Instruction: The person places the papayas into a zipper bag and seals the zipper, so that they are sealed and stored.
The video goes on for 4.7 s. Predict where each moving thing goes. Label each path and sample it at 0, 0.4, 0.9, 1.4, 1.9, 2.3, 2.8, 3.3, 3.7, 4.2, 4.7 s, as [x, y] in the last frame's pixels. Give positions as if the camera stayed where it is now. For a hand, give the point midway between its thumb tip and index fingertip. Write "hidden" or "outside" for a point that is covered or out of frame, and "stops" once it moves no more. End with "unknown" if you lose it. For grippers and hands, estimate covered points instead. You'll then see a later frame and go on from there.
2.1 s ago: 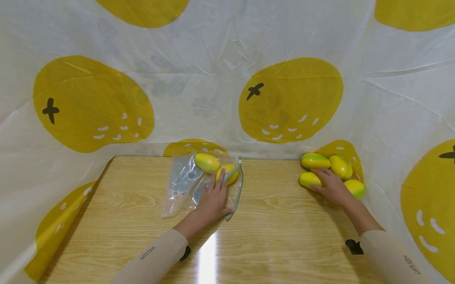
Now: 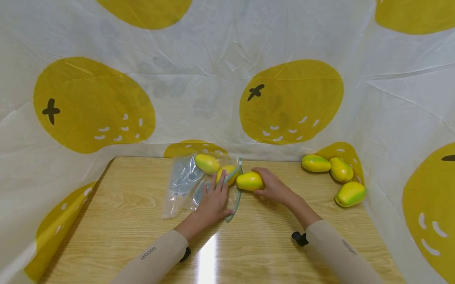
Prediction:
yellow-green papaya: [207, 163] [205, 163] [199, 161] [197, 161] [194, 163] stops
yellow-green papaya: [227, 174] [226, 173] [217, 172] [216, 171] [215, 170] stops
yellow-green papaya: [250, 181] [245, 182] [241, 181] [237, 182] [230, 178] stops
right hand: [258, 181] [254, 183] [248, 182] [248, 181] [246, 179] [244, 179] [244, 178] [255, 180] [274, 182] [304, 182] [337, 186]

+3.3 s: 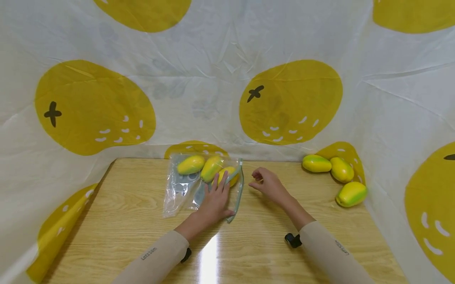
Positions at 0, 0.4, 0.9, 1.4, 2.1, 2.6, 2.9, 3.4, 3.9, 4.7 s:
yellow-green papaya: [351, 194] [351, 194] [351, 194] [351, 194] [349, 194] [346, 197] [341, 198] [334, 198] [322, 194] [283, 182]
right hand: [256, 181] [274, 182] [305, 182] [338, 186] [350, 187] [349, 196] [350, 200] [341, 199] [331, 194] [291, 183]

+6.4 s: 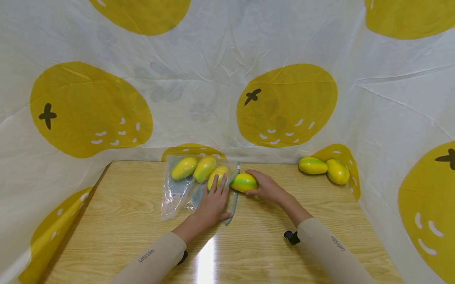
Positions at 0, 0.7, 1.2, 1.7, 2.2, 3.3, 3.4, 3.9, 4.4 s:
yellow-green papaya: [218, 177] [214, 177] [214, 177] [211, 178] stops
yellow-green papaya: [244, 183] [238, 187] [233, 190] [229, 193] [226, 195] stops
right hand: [250, 183] [244, 186] [242, 189] [240, 193] [234, 196] [261, 190] [268, 187] [300, 168] [315, 165]

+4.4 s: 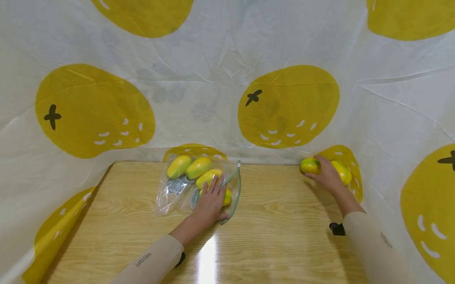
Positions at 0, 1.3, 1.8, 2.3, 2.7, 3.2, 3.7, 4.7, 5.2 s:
yellow-green papaya: [225, 196] [225, 196] [225, 196] [225, 196] [225, 196] [225, 196] [203, 194] [198, 194] [194, 194]
yellow-green papaya: [313, 166] [306, 170] [298, 175] [280, 183] [262, 188] [250, 193] [242, 195] [234, 197] [230, 198]
right hand: [317, 166] [314, 171] [306, 176] [288, 183] [270, 188] [257, 193] [249, 195] [244, 195] [241, 195]

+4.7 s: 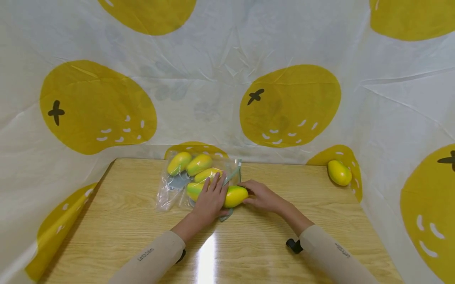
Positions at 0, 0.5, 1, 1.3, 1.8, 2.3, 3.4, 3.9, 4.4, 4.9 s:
yellow-green papaya: [198, 192] [195, 192] [193, 192] [192, 192] [189, 191] [188, 192] [184, 190] stops
yellow-green papaya: [235, 196] [231, 196] [230, 196] [229, 196] [227, 196] stops
right hand: [244, 194] [241, 193] [241, 194] [238, 195] [234, 196] [237, 196] [234, 199] [250, 195] [279, 186] [319, 171]

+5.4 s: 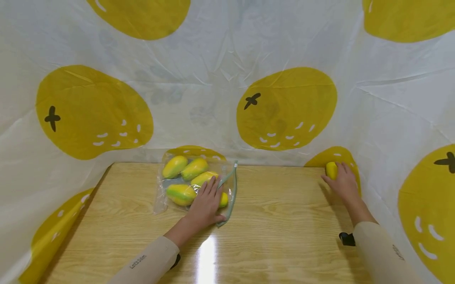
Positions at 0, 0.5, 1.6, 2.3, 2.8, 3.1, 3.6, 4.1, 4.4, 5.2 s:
yellow-green papaya: [181, 194] [181, 194] [181, 194] [181, 194] [181, 194] [181, 194] [181, 194] [179, 194] [177, 192] [172, 186]
yellow-green papaya: [221, 200] [221, 200] [221, 200] [221, 200] [221, 200] [221, 200] [221, 200] [198, 200] [194, 200] [191, 200]
yellow-green papaya: [336, 173] [333, 174] [326, 178] [297, 181] [270, 185] [259, 189] [245, 195] [240, 197] [238, 197] [230, 200]
right hand: [336, 169] [334, 174] [334, 179] [305, 182] [278, 187] [267, 191] [254, 196] [249, 198] [246, 198] [238, 199]

